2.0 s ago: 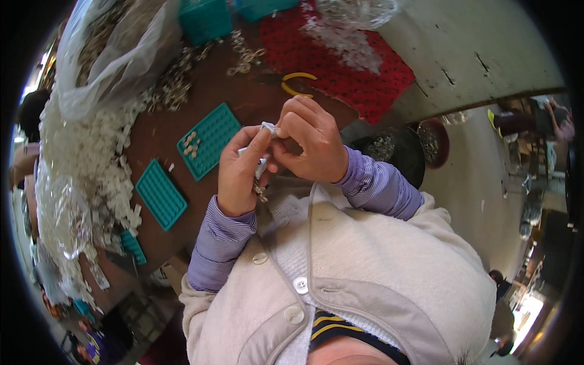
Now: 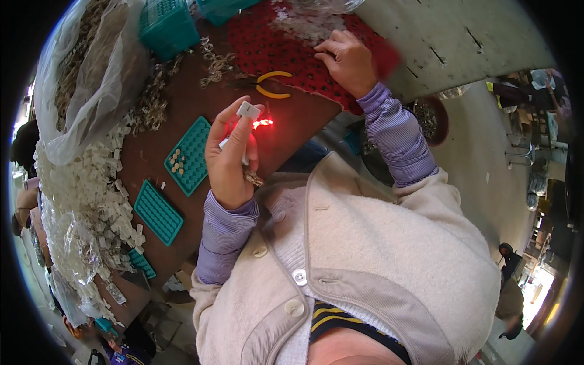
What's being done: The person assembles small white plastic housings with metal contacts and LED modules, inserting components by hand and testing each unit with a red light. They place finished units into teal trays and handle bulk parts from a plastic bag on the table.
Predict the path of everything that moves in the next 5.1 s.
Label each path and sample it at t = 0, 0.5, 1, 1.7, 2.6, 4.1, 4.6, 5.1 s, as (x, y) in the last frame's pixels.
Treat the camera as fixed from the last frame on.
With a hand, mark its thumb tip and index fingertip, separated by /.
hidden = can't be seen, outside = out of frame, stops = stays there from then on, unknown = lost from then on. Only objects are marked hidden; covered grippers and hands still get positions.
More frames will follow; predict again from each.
white plastic battery housing: (248, 111) (261, 123) (225, 137) hidden hidden hidden hidden hidden
white plastic battery housing: hidden hidden hidden hidden hidden (168, 193) (191, 184) (197, 180)
bunch of assembled LED units: (246, 162) (252, 174) (226, 183) (212, 165) (198, 200) (170, 222) (188, 213) (209, 223)
coiled LED wire with module: hidden hidden hidden hidden hidden (198, 200) (225, 190) (229, 205)
left hand: (245, 119)/(244, 100) (247, 127)/(260, 113) (213, 143)/(224, 142) (225, 141)/(213, 133) (214, 181)/(214, 176) (184, 202)/(169, 192) (204, 197)/(192, 188) (201, 193)/(203, 187)
right hand: (320, 51)/(323, 48) (270, 112)/(270, 111) (244, 131)/(243, 126) (223, 129)/(221, 129) (231, 180)/(230, 176) (194, 194)/(194, 198) (217, 189)/(217, 190) (213, 193)/(211, 187)

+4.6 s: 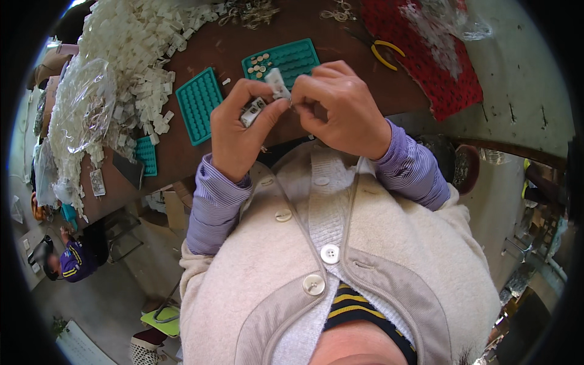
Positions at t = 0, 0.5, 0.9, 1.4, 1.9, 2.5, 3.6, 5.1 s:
white plastic battery housing: (277, 85) (280, 88) (231, 79) (224, 85) (233, 82) (267, 81) (279, 78) (319, 77)
bunch of assembled LED units: (253, 113) (263, 137) (237, 128) (232, 134) (237, 130) (253, 119) (264, 113) (297, 117)
coiled LED wire with module: (310, 109) (299, 128) (257, 109) (250, 113) (255, 115) hidden (292, 117) hidden
left hand: (282, 106)/(273, 91) (276, 102)/(277, 100) (224, 92)/(234, 82) (219, 96)/(227, 89) (224, 96)/(233, 84) (275, 104)/(267, 85) (281, 103)/(277, 90) (307, 81)/(307, 81)
right hand: (303, 104)/(306, 103) (291, 108)/(294, 100) (273, 64)/(270, 57) (282, 70)/(279, 66) (269, 67)/(262, 65) (280, 88)/(274, 81) (288, 89)/(290, 79) (329, 97)/(343, 88)

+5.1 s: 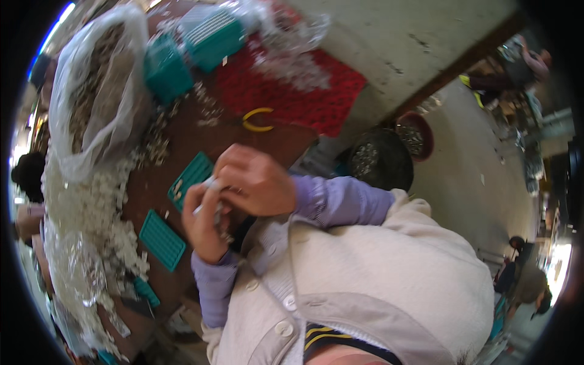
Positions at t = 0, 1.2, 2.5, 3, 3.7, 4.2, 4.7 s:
white plastic battery housing: (214, 183) (230, 173) (176, 205) (178, 217) (179, 222) (166, 209) (163, 214)
bunch of assembled LED units: (220, 219) (228, 211) (194, 232) (196, 239) (198, 234) (175, 232) (177, 234)
coiled LED wire with module: hidden hidden (182, 175) (208, 175) (189, 197) (197, 197) (190, 199)
left hand: (210, 190)/(211, 188) (224, 173)/(231, 172) (190, 196)/(192, 188) (188, 208)/(188, 199) (189, 203)/(186, 204) (171, 203)/(173, 197) (128, 202)/(122, 198)
right hand: (227, 194)/(227, 184) (241, 171)/(239, 168) (203, 176)/(180, 143) (203, 187)/(184, 175) (197, 192)/(195, 193) (208, 188)/(202, 188) (197, 191)/(194, 192)

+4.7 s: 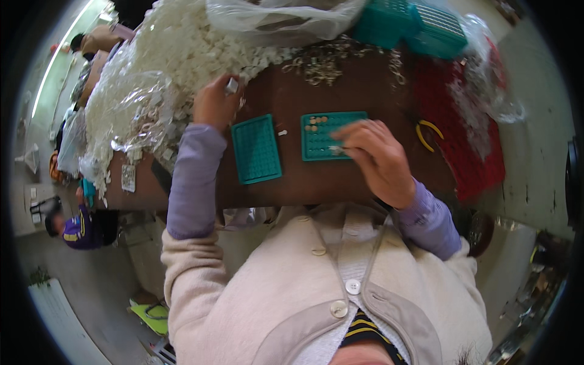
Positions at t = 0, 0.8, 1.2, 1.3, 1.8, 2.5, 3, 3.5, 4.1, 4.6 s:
white plastic battery housing: (288, 135) (281, 142) (307, 155) (311, 158) (301, 162) (269, 153) (293, 157) (290, 161) (290, 156) (312, 160)
white plastic battery housing: (232, 86) (304, 124) (333, 147) (334, 144) (324, 152) (291, 129) (319, 137) (312, 143) (315, 138) (340, 146)
bunch of assembled LED units: (287, 163) (293, 172) (306, 180) (311, 180) (309, 190) (282, 175) (302, 185) (296, 189) (298, 183) (315, 190)
coiled LED wire with module: (337, 150) (342, 173) (354, 205) (359, 203) (341, 184) (319, 162) (327, 171) (326, 180) (317, 174) (333, 183)
left hand: (244, 87)/(240, 79) (313, 142)/(304, 130) (332, 165)/(322, 150) (335, 164)/(325, 151) (324, 159)/(326, 153) (282, 141)/(288, 131) (317, 156)/(315, 140) (311, 160)/(312, 147) (315, 154)/(311, 139) (335, 160)/(337, 150)
right hand: (348, 149)/(349, 148) (335, 146)/(337, 148) (344, 171)/(347, 171) (347, 170)/(352, 168) (344, 169)/(352, 165) (323, 119)/(323, 118) (330, 155)/(330, 148) (326, 152)/(319, 143) (326, 146)/(328, 141) (351, 157)/(354, 142)

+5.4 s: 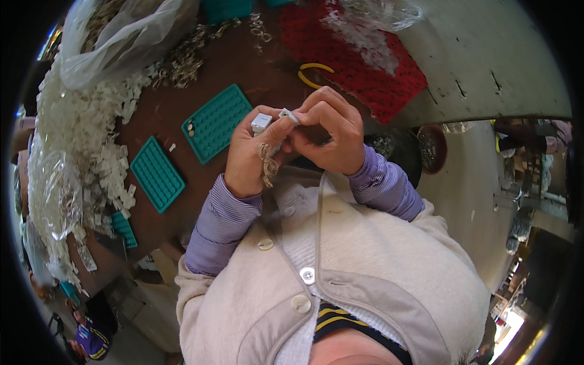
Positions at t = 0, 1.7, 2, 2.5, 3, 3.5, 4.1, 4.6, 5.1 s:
white plastic battery housing: (261, 122) (267, 124) (246, 126) (221, 138) hidden hidden hidden hidden hidden
white plastic battery housing: (289, 117) (298, 113) (280, 112) (247, 121) (200, 128) (199, 144) (180, 158) hidden hidden
bunch of assembled LED units: (267, 157) (276, 161) (261, 161) (236, 171) (202, 156) (219, 158) (199, 173) hidden hidden
coiled LED wire with module: hidden (319, 116) (307, 133) (255, 146) hidden hidden hidden hidden hidden
coiled LED wire with module: hidden hidden hidden hidden (254, 27) (234, 117) (204, 140) (226, 136) (237, 151)
left hand: (285, 118)/(282, 116) (300, 124)/(295, 104) (276, 117)/(284, 101) (248, 128)/(254, 118) (184, 114)/(204, 115) (227, 122)/(217, 109) (203, 140)/(198, 132) (53, 167)/(41, 174) (110, 156)/(101, 161)
right hand: (293, 127)/(304, 118) (313, 105)/(307, 87) (309, 110)/(311, 105) (256, 132)/(260, 122) (263, 32)/(252, 29) (242, 119)/(241, 114) (215, 136)/(211, 135) (234, 130)/(227, 134) (248, 148)/(246, 147)

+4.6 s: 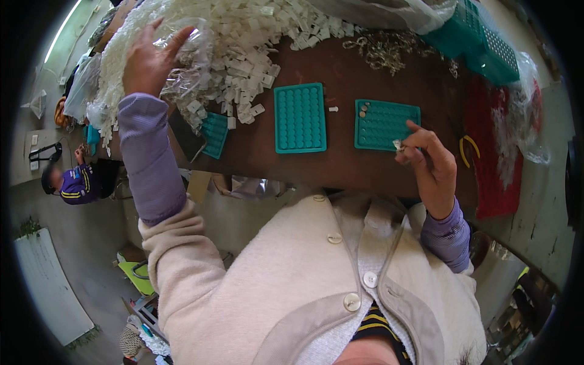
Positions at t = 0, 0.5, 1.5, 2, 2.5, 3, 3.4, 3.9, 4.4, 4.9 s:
white plastic battery housing: hidden hidden (360, 147) (372, 159) (369, 150) (370, 156) (364, 152) (367, 149) (335, 103) (335, 106)
coiled LED wire with module: (401, 147) (403, 166) (368, 166) (396, 179) (400, 173) (393, 180) (395, 178) (373, 176) (355, 136) (351, 141)
left hand: (191, 22)/(165, 19) (256, 63)/(242, 60) (360, 168)/(354, 155) (372, 171)/(365, 166) (371, 162)/(369, 158) (368, 170)/(359, 165) (368, 166)/(366, 155) (362, 161)/(365, 153) (324, 112)/(336, 104) (323, 114)/(334, 106)
right hand: (408, 148)/(405, 147) (411, 171)/(412, 170) (373, 171)/(377, 172) (392, 175)/(397, 175) (390, 172)/(396, 170) (383, 177)/(387, 177) (390, 175)/(394, 176) (382, 171)/(387, 170) (372, 104)/(369, 99) (365, 108)/(364, 100)

